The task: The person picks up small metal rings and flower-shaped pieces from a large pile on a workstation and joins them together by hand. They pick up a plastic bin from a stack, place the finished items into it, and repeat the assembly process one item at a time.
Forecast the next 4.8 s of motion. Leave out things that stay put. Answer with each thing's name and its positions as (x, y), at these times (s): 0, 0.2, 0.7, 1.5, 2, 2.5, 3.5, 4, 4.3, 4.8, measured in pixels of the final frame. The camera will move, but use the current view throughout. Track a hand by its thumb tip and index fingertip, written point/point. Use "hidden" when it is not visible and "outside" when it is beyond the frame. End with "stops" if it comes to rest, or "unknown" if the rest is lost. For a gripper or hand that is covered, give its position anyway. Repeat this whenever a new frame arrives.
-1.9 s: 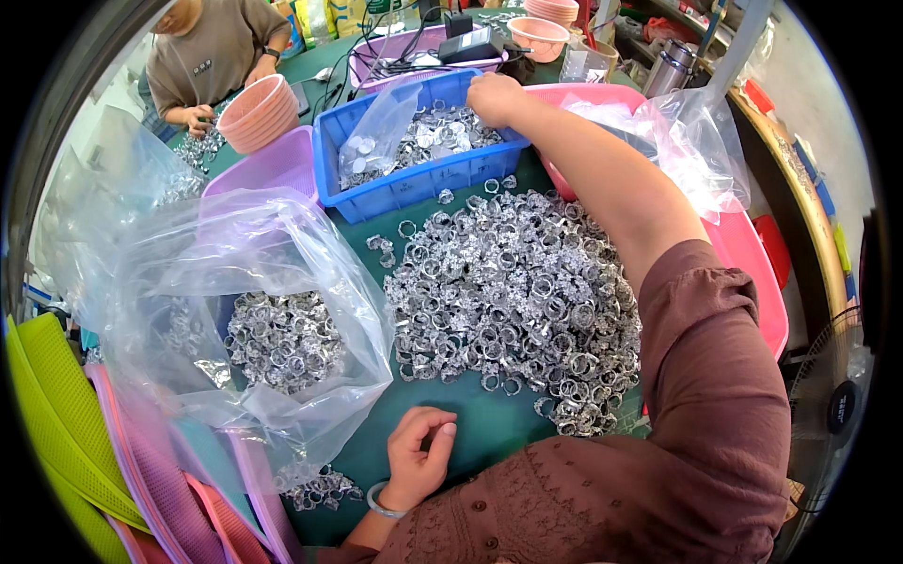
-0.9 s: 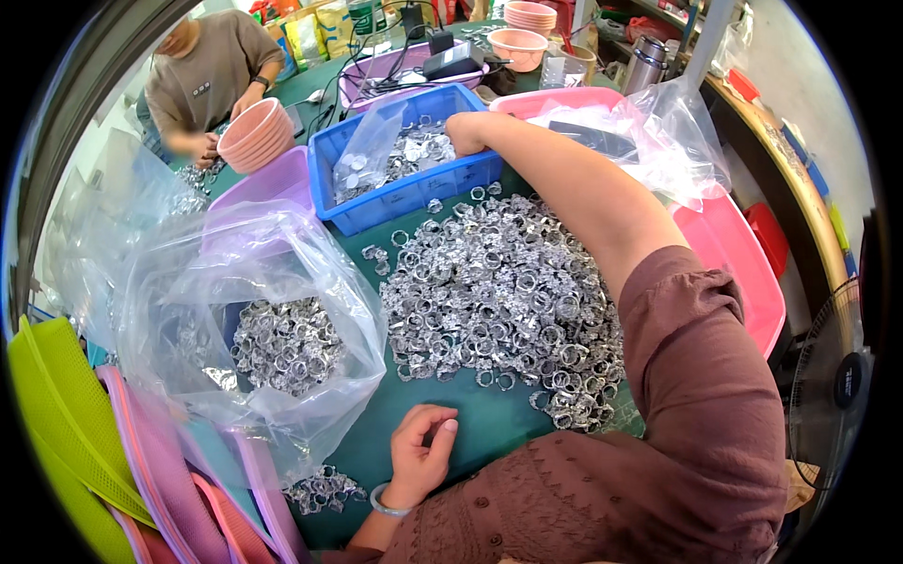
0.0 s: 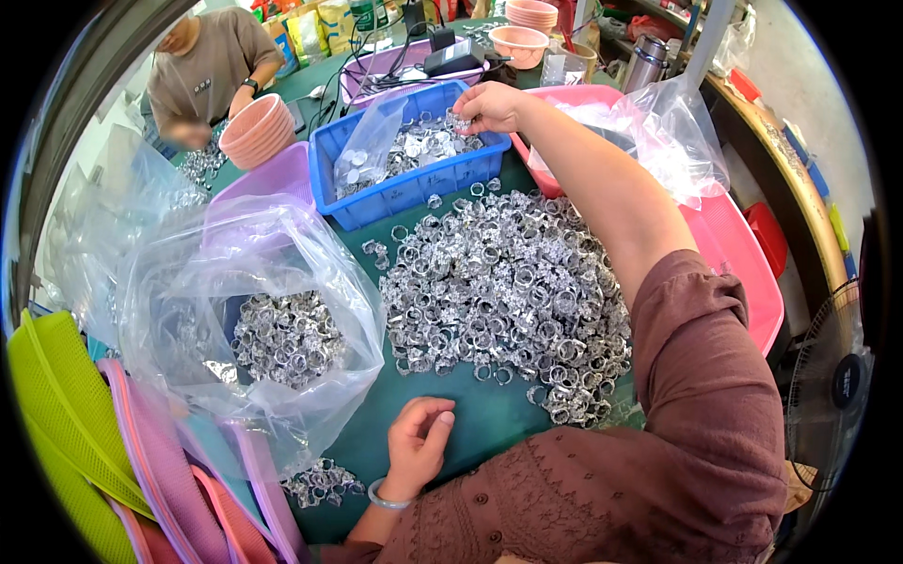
bunch of silver rings: (460, 123) (468, 131) (463, 294) (452, 264) (456, 199) (452, 206) (437, 213) (435, 220) stops
left hand: (448, 415)/(450, 406) (430, 377)/(449, 359) (433, 265)/(455, 250) (431, 238)/(447, 229) (424, 171)/(446, 167) (420, 182)/(441, 169) (410, 198)/(429, 182) (412, 204)/(427, 190) stops
right hand: (457, 116)/(453, 111) (465, 124)/(457, 118) (490, 250)/(464, 248) (479, 151)/(473, 150) (462, 148)/(438, 150) (473, 150)/(468, 151) (485, 159)/(478, 156) (484, 151)/(478, 153) (488, 164)/(483, 160) (457, 134)/(451, 133)

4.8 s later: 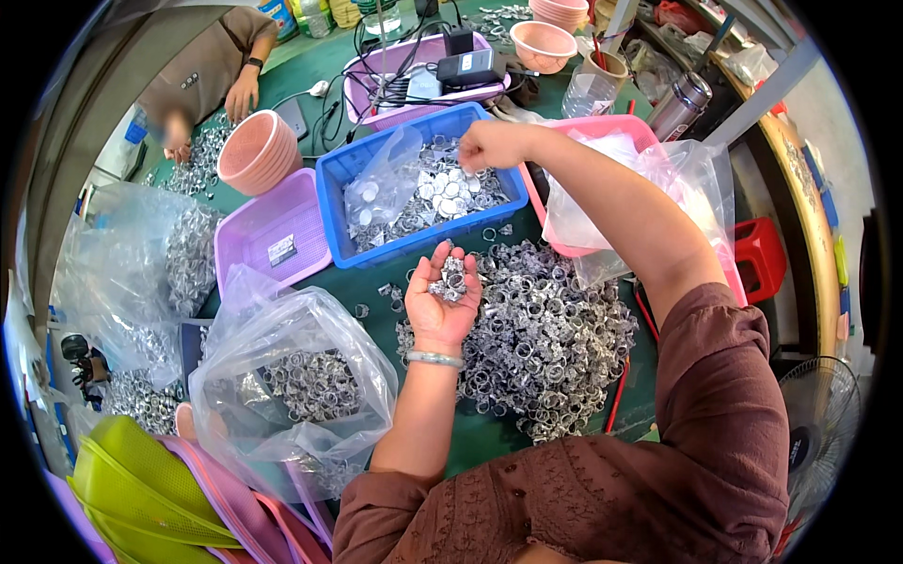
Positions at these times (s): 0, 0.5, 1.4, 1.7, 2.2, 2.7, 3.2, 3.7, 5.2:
bunch of silver rings: (450, 279) (428, 287) (463, 319) (472, 327) (473, 336) (476, 341) (464, 364) (469, 359) hidden
silver flower-top ring: hidden hidden hidden hidden hidden hidden hidden (449, 144) (505, 473)
small cluster of silver rings: hidden hidden hidden hidden hidden hidden hidden (488, 157) (539, 473)
left hand: (425, 259)/(440, 247) (407, 268)/(420, 259) (457, 293)/(460, 294) (466, 303)/(472, 301) (462, 310)/(473, 308) (465, 317)/(476, 315) (460, 347)/(467, 342) (460, 336)/(468, 335) (501, 480)/(508, 466)
right hand: (472, 171)/(466, 165) (484, 255)/(475, 254) (480, 278)/(472, 260) (481, 149)/(479, 146) (479, 147)/(477, 142) (472, 123)/(470, 119) (440, 141)/(450, 134) (463, 136)/(458, 149) (514, 485)/(500, 471)

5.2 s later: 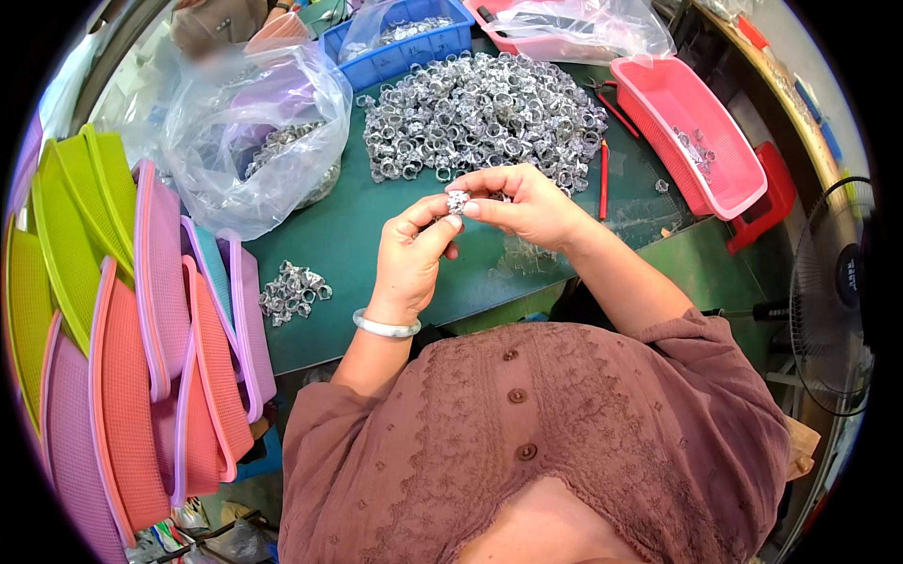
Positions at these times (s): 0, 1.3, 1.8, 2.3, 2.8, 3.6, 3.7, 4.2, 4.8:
bunch of silver rings: hidden (438, 243) (436, 241) (434, 243) (434, 241) (435, 238) (435, 239) (433, 236) (428, 219)
left hand: (455, 220)/(462, 200) (445, 210)/(454, 196) (442, 211)/(448, 197) (438, 212)/(445, 197) unknown

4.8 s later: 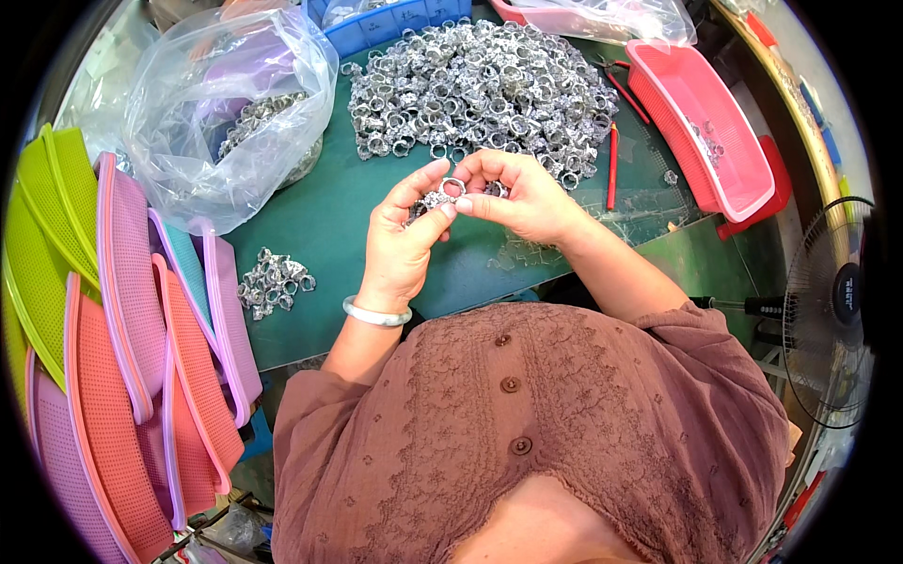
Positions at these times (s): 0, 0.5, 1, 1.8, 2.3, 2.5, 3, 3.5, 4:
bunch of silver rings: (425, 206) (422, 208) (420, 210) (433, 242) stops
left hand: (451, 207)/(444, 167) (445, 204)/(447, 187) (442, 202)/(443, 189) (444, 209)/(450, 197) unknown

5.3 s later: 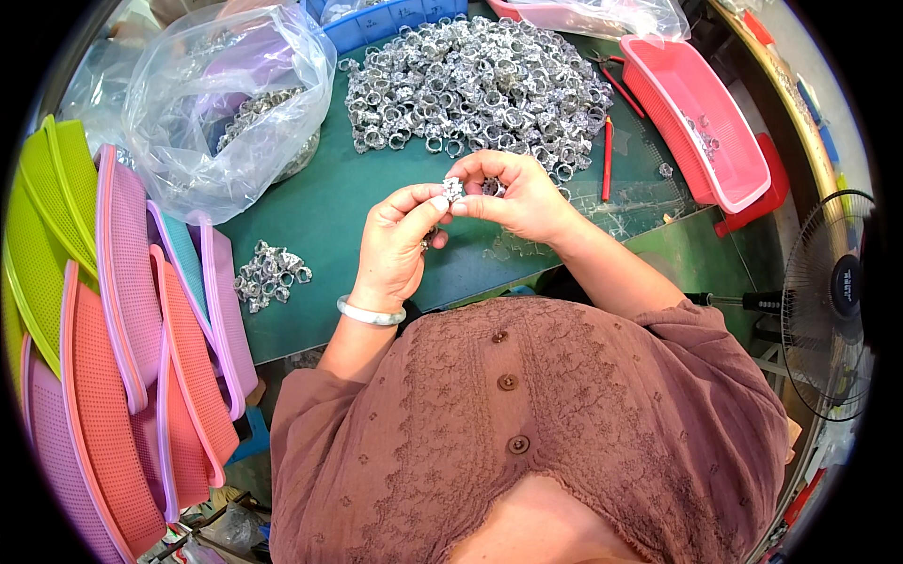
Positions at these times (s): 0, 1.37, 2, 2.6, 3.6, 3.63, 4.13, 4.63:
bunch of silver rings: hidden (430, 241) (430, 242) (431, 215) (426, 212) (426, 212) (430, 216) (430, 219)
small cluster of silver rings: (492, 186) (496, 191) (496, 192) (493, 194) (507, 195) (508, 195) stops
right hand: (459, 208)/(453, 186) (462, 212)/(452, 186) (463, 212)/(455, 187) (464, 203)/(470, 180) (477, 201)/(465, 194) stops

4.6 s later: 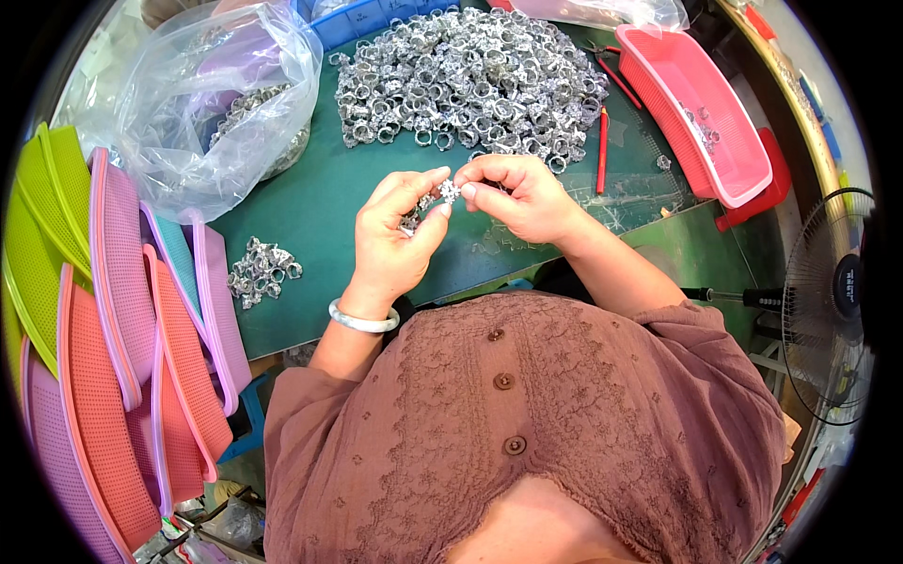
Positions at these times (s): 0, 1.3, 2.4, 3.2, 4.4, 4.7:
bunch of silver rings: (416, 213) (421, 191) (464, 175) (480, 194) hidden hidden
silver flower-top ring: (447, 190) (448, 168) (500, 154) (497, 153) hidden hidden
left hand: (444, 211)/(447, 174) (449, 190)/(448, 151) (500, 169)/(500, 147) (484, 155)/(502, 161) (450, 174)/(487, 161) (435, 165)/(470, 151)
right hand: (468, 193)/(454, 190) (464, 169)/(454, 175) (520, 151)/(513, 162) (518, 154)/(508, 167) (450, 196)/(451, 182) (432, 221)/(443, 205)

